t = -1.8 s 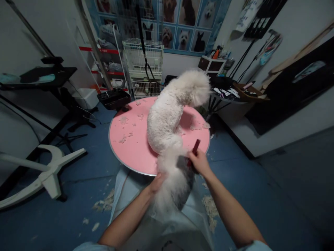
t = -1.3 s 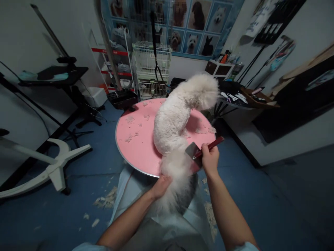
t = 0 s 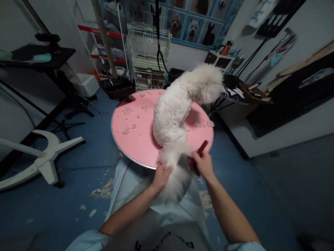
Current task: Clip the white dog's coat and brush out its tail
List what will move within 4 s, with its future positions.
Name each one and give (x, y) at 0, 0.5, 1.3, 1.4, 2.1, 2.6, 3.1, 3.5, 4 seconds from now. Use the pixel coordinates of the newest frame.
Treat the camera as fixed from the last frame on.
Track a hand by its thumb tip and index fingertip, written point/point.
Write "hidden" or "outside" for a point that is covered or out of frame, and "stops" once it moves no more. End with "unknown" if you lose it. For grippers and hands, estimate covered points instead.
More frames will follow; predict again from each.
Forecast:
slicker brush with red handle: (197, 155) (191, 167) (201, 166) (200, 169) (207, 168) (204, 164) (222, 155) (206, 163) (205, 155)
left hand: (174, 166)/(173, 172) (175, 166)/(177, 168) (175, 167)/(174, 175) (175, 167)/(174, 174) (176, 167)/(176, 173) (179, 167)/(180, 169) (179, 167)/(179, 163) stops
right hand: (199, 150)/(201, 153) (199, 156)/(201, 160) (201, 164)/(202, 165) (202, 164)/(203, 164) (204, 161)/(203, 162) (200, 157)/(202, 160) (223, 150)/(222, 155) (202, 154)/(202, 157) (204, 151)/(206, 154)

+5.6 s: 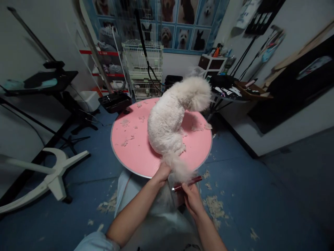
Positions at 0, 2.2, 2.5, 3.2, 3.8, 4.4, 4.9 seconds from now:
slicker brush with red handle: (184, 187) (201, 150) (183, 154) (194, 145) (192, 132) (193, 138) (183, 141)
right hand: (182, 182)/(182, 176) (196, 144)/(198, 145) (192, 144)/(194, 146) (200, 141)/(200, 144) (190, 131)/(193, 132) (193, 135)/(196, 137) (189, 133)/(192, 133)

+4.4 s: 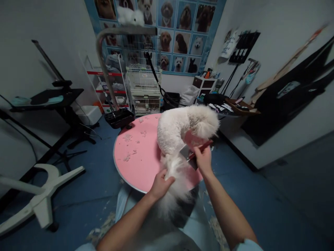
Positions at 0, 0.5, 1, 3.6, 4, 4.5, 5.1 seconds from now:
slicker brush with red handle: (194, 153) (185, 156) (185, 168) (187, 165) (201, 161) (198, 164) (198, 166)
left hand: (174, 178)/(175, 173) (174, 179)/(175, 173) (169, 176)/(171, 179) (170, 179)/(173, 184) (172, 181)/(174, 182) (168, 178)/(168, 186) (169, 177)/(168, 184)
right hand: (194, 150)/(196, 152) (190, 148)/(193, 148) (190, 157)/(193, 158) (189, 159)/(191, 159) (197, 156)/(199, 156) (194, 159)/(197, 159) (199, 161)/(202, 162)

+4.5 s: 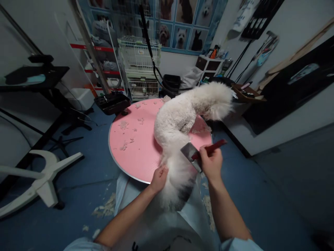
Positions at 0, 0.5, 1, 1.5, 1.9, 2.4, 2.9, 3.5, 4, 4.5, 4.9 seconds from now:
slicker brush with red handle: (200, 154) (200, 156) (197, 166) (199, 168) (213, 175) (190, 183) (172, 186) (207, 233) (181, 197) (183, 201) (179, 212)
left hand: (167, 167)/(167, 174) (168, 166)/(167, 172) (169, 166)/(170, 167) unknown
right hand: (196, 149)/(199, 149) (201, 151)/(204, 152) (198, 158)/(199, 159) (199, 164)/(198, 164) (216, 169)/(214, 171) (187, 181)/(192, 180) (168, 203)/(169, 198) outside (169, 193)/(166, 194) (171, 196)/(168, 198) (181, 213)/(178, 205)

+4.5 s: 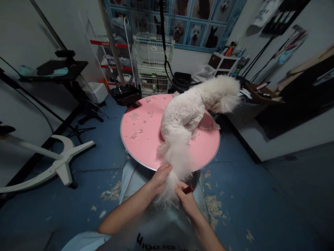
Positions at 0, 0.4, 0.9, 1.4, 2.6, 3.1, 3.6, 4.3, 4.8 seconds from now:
slicker brush with red handle: (187, 190) (182, 202) (229, 158) (193, 165) (221, 171) (188, 152) (193, 150) (202, 157) (198, 169)
left hand: (175, 165)/(176, 171) (166, 163)/(162, 171) (171, 169)/(170, 174) (174, 168)/(169, 174) (172, 170)/(175, 174) (171, 174)/(169, 173) (172, 177)/(169, 172) (168, 167)/(164, 175) (173, 168)/(174, 173)
right hand: (176, 184)/(173, 186) (184, 202)/(181, 196) (222, 155)/(225, 156) (200, 161)/(201, 161) (224, 164)/(222, 169) (182, 153)/(185, 149) (183, 155)/(186, 152) (190, 159)/(194, 156) (195, 171)/(198, 169)

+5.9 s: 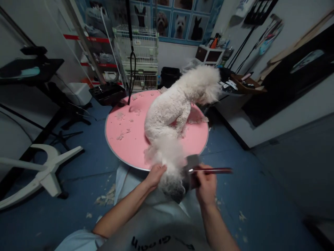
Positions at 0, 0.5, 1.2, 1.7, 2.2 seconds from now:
slicker brush with red handle: (204, 171) (202, 167) (206, 166) (234, 169) (193, 167)
left hand: (168, 166)/(170, 173) (171, 163)/(172, 172) (174, 165)/(176, 170) (172, 164)/(175, 167) (170, 165)/(174, 167)
right hand: (197, 168)/(201, 165) (198, 168)/(200, 167) (200, 166)/(202, 165) (215, 164)/(218, 165) (201, 161)/(204, 159)

